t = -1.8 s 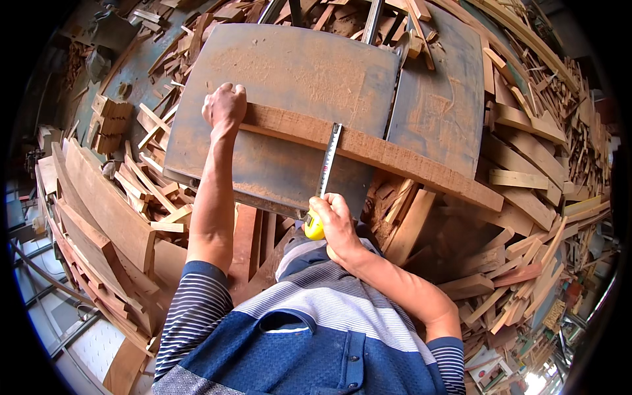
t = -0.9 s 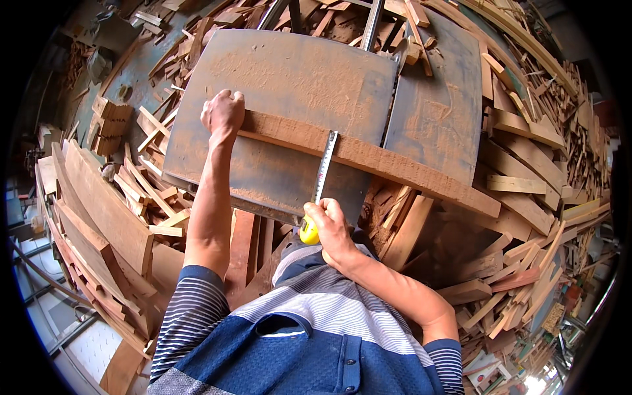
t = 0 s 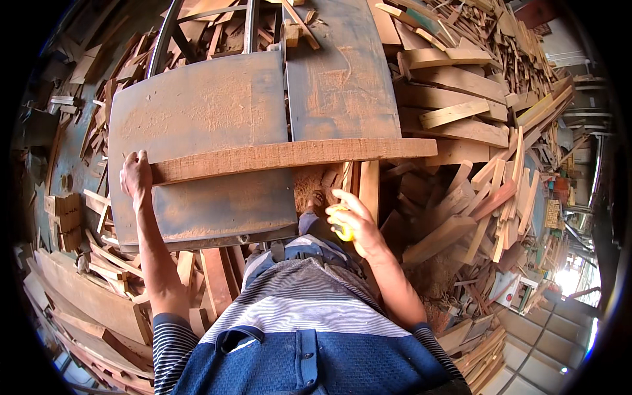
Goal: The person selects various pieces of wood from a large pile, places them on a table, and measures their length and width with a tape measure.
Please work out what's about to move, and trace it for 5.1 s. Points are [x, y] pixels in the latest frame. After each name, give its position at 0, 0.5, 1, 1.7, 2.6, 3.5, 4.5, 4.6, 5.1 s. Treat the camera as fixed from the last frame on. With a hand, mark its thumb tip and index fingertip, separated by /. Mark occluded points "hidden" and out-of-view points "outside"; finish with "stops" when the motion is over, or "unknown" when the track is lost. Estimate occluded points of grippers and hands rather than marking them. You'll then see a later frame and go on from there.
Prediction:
yellow tape measure: [344, 229] [385, 211] [373, 219] [371, 223] [376, 219] [371, 202] [333, 225] [328, 228] [357, 227]
wide thick wooden plank: [281, 155] [281, 172] [282, 190] [272, 196] [279, 187] [313, 158] [278, 167] [280, 170] [277, 165]
left hand: [140, 152]/[140, 162] [138, 175]/[140, 180] [164, 212]/[158, 212] [169, 220]/[163, 220] [170, 216]/[165, 216] [235, 218]/[229, 207] [220, 211]/[217, 201] [221, 210]/[216, 198] [217, 208]/[203, 189]
right hand: [336, 211]/[333, 193] [398, 189]/[386, 190] [381, 194]/[370, 195] [382, 199]/[369, 199] [385, 196]/[374, 197] [365, 179]/[360, 200] [326, 204]/[328, 206] [322, 210]/[322, 210] [353, 206]/[350, 209]

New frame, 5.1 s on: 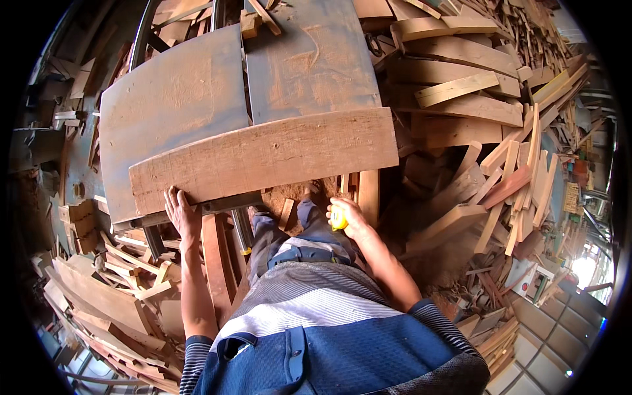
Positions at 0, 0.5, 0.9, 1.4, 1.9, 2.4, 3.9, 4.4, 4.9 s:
yellow tape measure: [339, 219] [318, 208] [305, 199] [295, 206] [387, 185] [398, 147] [402, 150] stops
left hand: [197, 206]/[182, 189] [294, 209]/[294, 203] [292, 204]/[292, 205] [288, 208]/[285, 207] [138, 200]/[139, 208] [137, 188]/[140, 191] [180, 183]/[162, 179] stops
right hand: [332, 198]/[331, 200] [314, 191]/[305, 194] [292, 204]/[293, 194] [291, 215]/[289, 199] [384, 175]/[385, 172] [392, 133]/[398, 132] [398, 135]/[399, 135] stops

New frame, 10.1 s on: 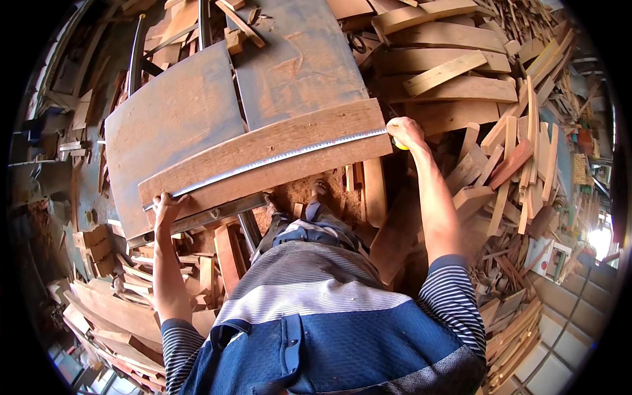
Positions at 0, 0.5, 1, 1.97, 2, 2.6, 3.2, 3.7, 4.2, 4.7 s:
yellow tape measure: [399, 141] [391, 146] [281, 158] [259, 139] [259, 139] [263, 150] [268, 181] [248, 235] [239, 240] [321, 237]
left hand: [188, 198]/[170, 196] [190, 196]/[170, 194] [194, 192]/[173, 191] [195, 193]/[175, 190] [195, 193]/[175, 190] [193, 193]/[174, 191] [193, 193]/[175, 192] [201, 224]/[187, 216] [195, 235]/[181, 232] [211, 221]/[193, 208]
right hand: [390, 128]/[389, 128] [388, 129]/[392, 127] [268, 142]/[274, 140] [256, 129]/[263, 123] [256, 129]/[263, 124] [261, 141]/[268, 134] [251, 168]/[264, 172] [226, 228]/[229, 229] [218, 232]/[225, 232] [303, 230]/[306, 232]

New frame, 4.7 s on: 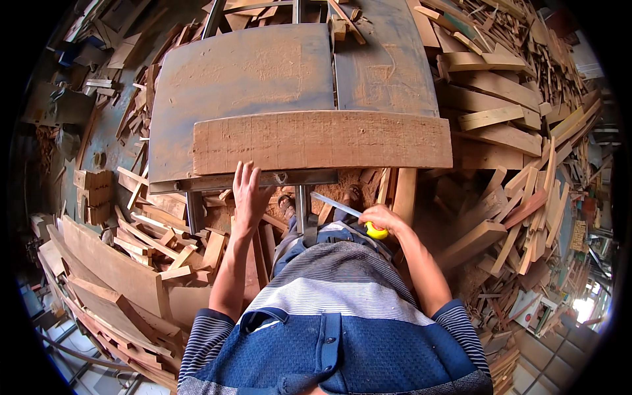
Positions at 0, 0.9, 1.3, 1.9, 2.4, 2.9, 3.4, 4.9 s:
yellow tape measure: [376, 230] [374, 231] [373, 234] [393, 224] [404, 225] [393, 225] [418, 176] [438, 138]
wide thick wooden plank: [322, 139] [324, 139] [323, 134] [317, 124] [319, 125] [322, 121] [321, 105] [320, 109]
metal sliding saw table: [243, 98] [246, 94] [245, 93] [242, 88] [239, 88] [245, 78] stops
left hand: [272, 187]/[259, 168] [286, 172]/[271, 147] [284, 165]/[271, 139] [282, 153]/[271, 128] [279, 155]/[268, 130] [276, 151]/[263, 124] [277, 130]/[266, 104] [214, 107]/[198, 111]
right hand: [361, 220]/[361, 224] [370, 217]/[372, 225] [369, 220]/[372, 228] [391, 210]/[392, 216] [402, 218]/[399, 221] [393, 213]/[392, 216] [422, 157]/[420, 157] [440, 115]/[439, 125]

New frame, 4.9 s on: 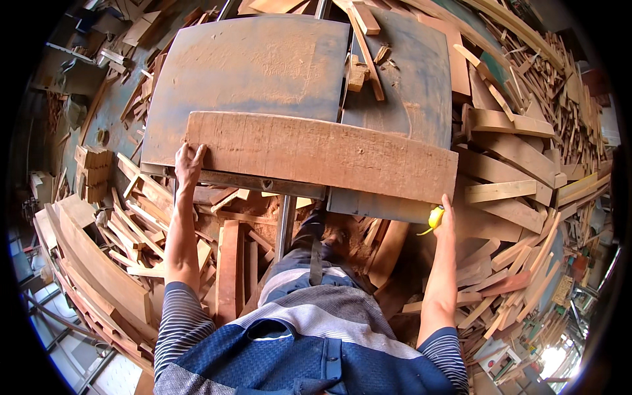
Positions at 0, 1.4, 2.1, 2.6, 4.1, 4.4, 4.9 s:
yellow tape measure: [436, 217] [424, 216] [410, 200] [413, 193] [422, 145] [424, 131] [430, 113]
wide thick wooden plank: [321, 154] [327, 154] [331, 138] [334, 130] [338, 82] [341, 68] [292, 46]
metal sliding saw table: [249, 95] [247, 93] [250, 81] [255, 73] [261, 37] [264, 27] [269, 17]
left hand: [206, 146]/[190, 144] [278, 183]/[272, 155] [280, 164]/[275, 137] [281, 154]/[276, 129] [290, 104]/[289, 77] [294, 88]/[294, 62] [297, 73]/[297, 49]
right hand: [445, 194]/[442, 202] [438, 197]/[432, 203] [422, 175]/[413, 183] [424, 167]/[417, 174] [431, 122]/[426, 129] [433, 111]/[428, 118] [426, 89]/[437, 84]

